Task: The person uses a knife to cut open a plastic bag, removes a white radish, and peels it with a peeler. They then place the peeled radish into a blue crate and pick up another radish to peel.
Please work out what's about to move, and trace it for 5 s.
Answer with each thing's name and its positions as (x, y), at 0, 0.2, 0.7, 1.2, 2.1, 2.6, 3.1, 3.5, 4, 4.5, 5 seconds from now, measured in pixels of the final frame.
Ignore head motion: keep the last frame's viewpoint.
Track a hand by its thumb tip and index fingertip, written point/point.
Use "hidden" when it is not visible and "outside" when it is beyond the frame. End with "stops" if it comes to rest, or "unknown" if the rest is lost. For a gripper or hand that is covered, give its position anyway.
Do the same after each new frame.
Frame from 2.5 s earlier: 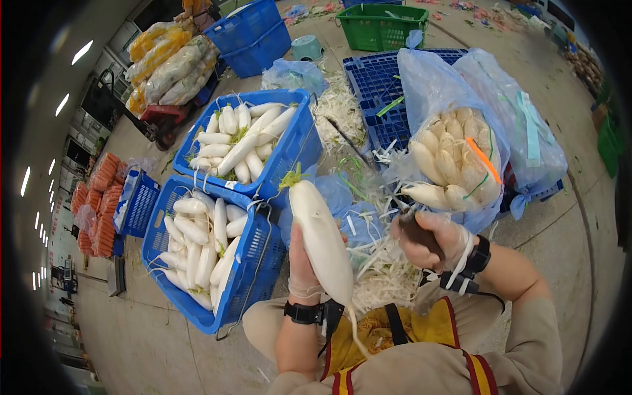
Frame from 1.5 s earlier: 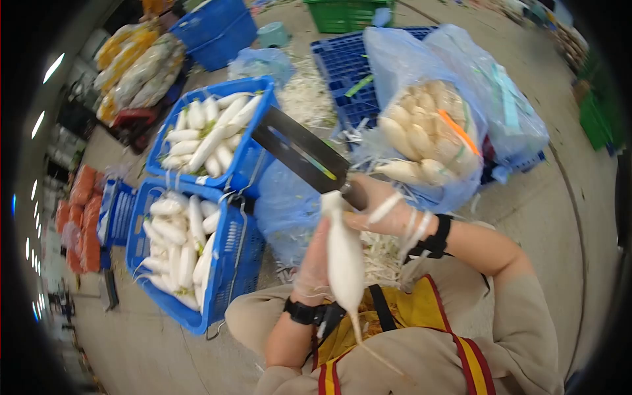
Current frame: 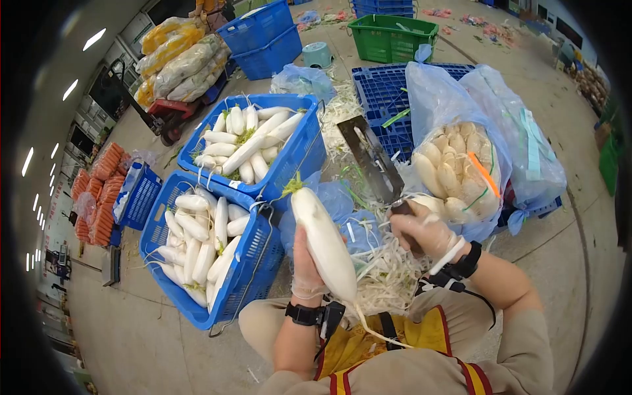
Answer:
white radish with long thin root: (325, 244) (369, 257) (370, 257) (353, 258) (210, 234) stops
broad dark knife: (376, 168) (365, 172) (360, 182) (388, 175) (526, 229) hidden hidden hidden hidden hidden hidden
orange peeler: (483, 174) (483, 174) (483, 174) (483, 174) (483, 174) (483, 174) (483, 161) (395, 205) (414, 205) (407, 244) (477, 189)
thick white radish with green stalk: (431, 204) (431, 204) (431, 204) (431, 204) (431, 204) (431, 204) (431, 204) (425, 205) (411, 207) (380, 210) (297, 233)
left hand: (299, 225)/(329, 219) (347, 242)/(353, 234) (350, 238)/(366, 234) (335, 233)/(362, 238) (254, 220)/(265, 209) (301, 207)/(312, 202) (333, 220)/(340, 217) (335, 224)/(343, 221) (340, 226)/(348, 224) (370, 222)/(402, 222) (292, 226)/(286, 210)
right hand: (397, 220)/(389, 224) (369, 234)/(371, 214) (368, 240)/(369, 229) (385, 216)/(387, 212) (525, 256)/(526, 250) (506, 176)/(510, 170) (492, 166)/(493, 166) (408, 205)/(413, 205) (424, 206)/(428, 205) (400, 232)/(409, 220) (514, 234)/(506, 197)

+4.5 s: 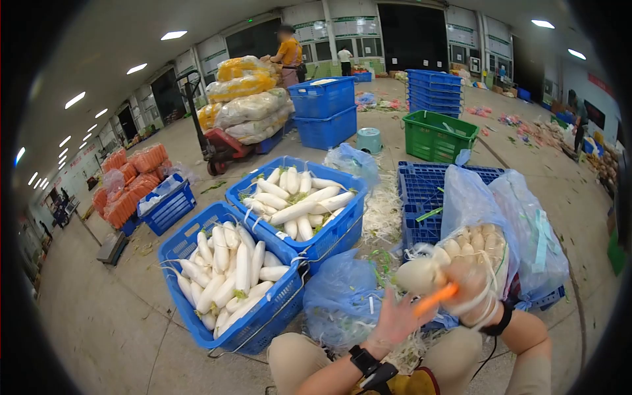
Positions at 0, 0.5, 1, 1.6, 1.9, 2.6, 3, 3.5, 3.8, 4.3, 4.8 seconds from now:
orange peeler: (436, 298) (488, 259) (384, 295) (404, 270) (380, 345) (397, 270) (393, 272) (403, 263) (393, 283) (404, 264) (395, 300)
thick white radish with green stalk: (423, 274) (351, 283) (361, 306) (392, 316) (375, 303) (387, 313) (382, 311) (387, 313) (385, 313) (390, 315) (381, 308)
left hand: (405, 288)/(428, 293) (352, 277)/(346, 264) (344, 282)/(369, 283) (387, 294)/(404, 298) (363, 281)/(386, 285) (376, 289)/(396, 292) (369, 285)/(392, 285) (375, 290)/(399, 293) (374, 288)/(395, 291) (382, 289)/(401, 295) (369, 285)/(391, 288)
right hand: (435, 287)/(443, 279) (507, 283)/(503, 261) (401, 307)/(402, 299) (414, 287)/(416, 285) (404, 332)/(399, 330) (411, 278)/(413, 276) (405, 284)/(405, 281) (417, 272)/(417, 272) (408, 294)/(408, 291) (415, 284)/(412, 274) (412, 309)/(411, 306)

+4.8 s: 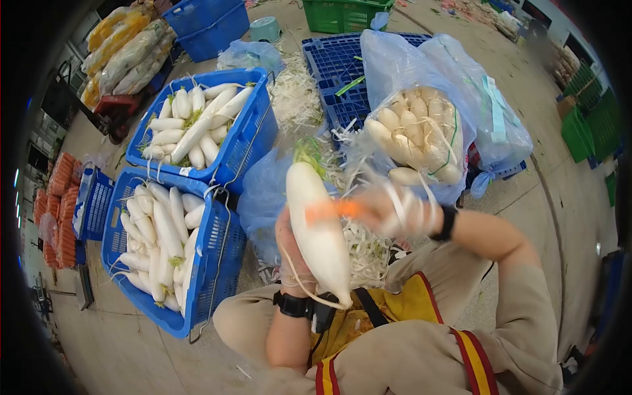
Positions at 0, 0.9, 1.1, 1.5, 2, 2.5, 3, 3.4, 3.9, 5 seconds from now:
orange peeler: (333, 210) (344, 272) (328, 158) (324, 161) (335, 207) (347, 277) (340, 244) (348, 276) (332, 189) (383, 205)
thick white radish with green stalk: (317, 229) (316, 230) (323, 232) (322, 235) (318, 232) (314, 229) (315, 231) (311, 230) (323, 240) (261, 236)
left hand: (289, 203)/(322, 197) (288, 202)/(323, 197) (298, 203)/(334, 198) (298, 203)/(337, 198) (288, 204)/(324, 194) (282, 206)/(321, 195) (294, 209)/(330, 202) (291, 209)/(327, 200) (304, 205)/(340, 200) (239, 230)/(249, 192)
right hand: (360, 220)/(358, 216) (368, 263)/(350, 256) (358, 195)/(345, 183) (342, 172)/(338, 166) (359, 220)/(356, 214) (362, 229)/(356, 223) (365, 250)/(357, 238) (369, 262)/(368, 253) (354, 203)/(359, 199) (406, 198)/(408, 195)

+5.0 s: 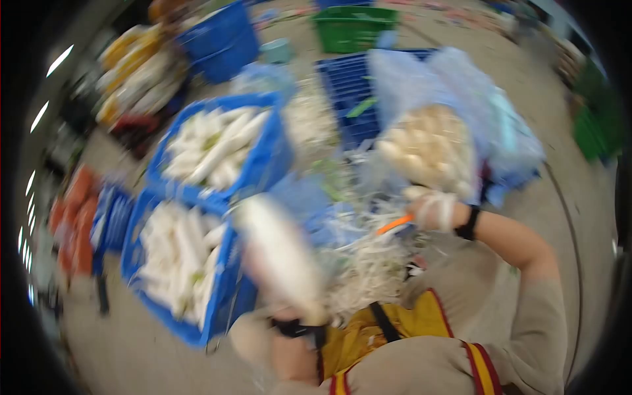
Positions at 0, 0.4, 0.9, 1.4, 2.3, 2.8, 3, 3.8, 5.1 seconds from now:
orange peeler: (395, 224) (433, 147) (380, 126) (437, 102) (93, 107) (337, 266) (331, 233) (343, 231) (331, 185)
thick white radish with green stalk: (279, 255) (163, 275) stops
white radish with rounded top: (400, 140) (400, 140) (406, 133) (412, 125) (315, 260) (316, 251) (328, 253) (335, 248) (343, 255)
left hand: (258, 249)/(267, 214) (225, 237)/(240, 212) (266, 219)/(282, 202) (291, 213)/(304, 202) (277, 238)/(309, 221) (286, 226)/(312, 219) (306, 223)/(330, 219) (311, 224)/(340, 220) (320, 230)/(348, 227)
right hand: (417, 216)/(419, 213) (447, 156)/(448, 156) (394, 131)/(395, 131) (429, 113)/(429, 116) (123, 230)/(174, 201) (359, 270)/(358, 263) (357, 238)/(359, 232) (363, 239)/(358, 236) (359, 203)/(358, 202)

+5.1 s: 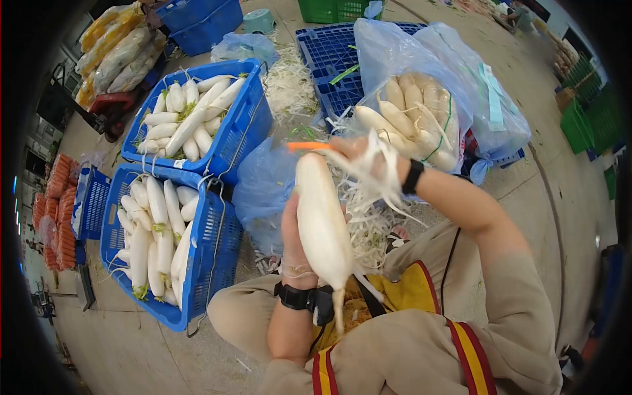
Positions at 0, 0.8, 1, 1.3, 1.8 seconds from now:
orange peeler: (309, 146) (309, 158) (320, 185) (306, 140) (311, 140)
white radish with rounded top: (323, 222) (319, 221) (305, 213) (320, 220) (310, 217)
left hand: (297, 194)/(328, 190) (287, 191)/(317, 184) (277, 188)/(308, 180) (292, 192)/(323, 186) (282, 185)/(314, 183)
right hand: (340, 166)/(339, 165) (335, 173)/(334, 171) (351, 192)/(345, 185) (336, 162)/(332, 160) (337, 160)/(329, 150)

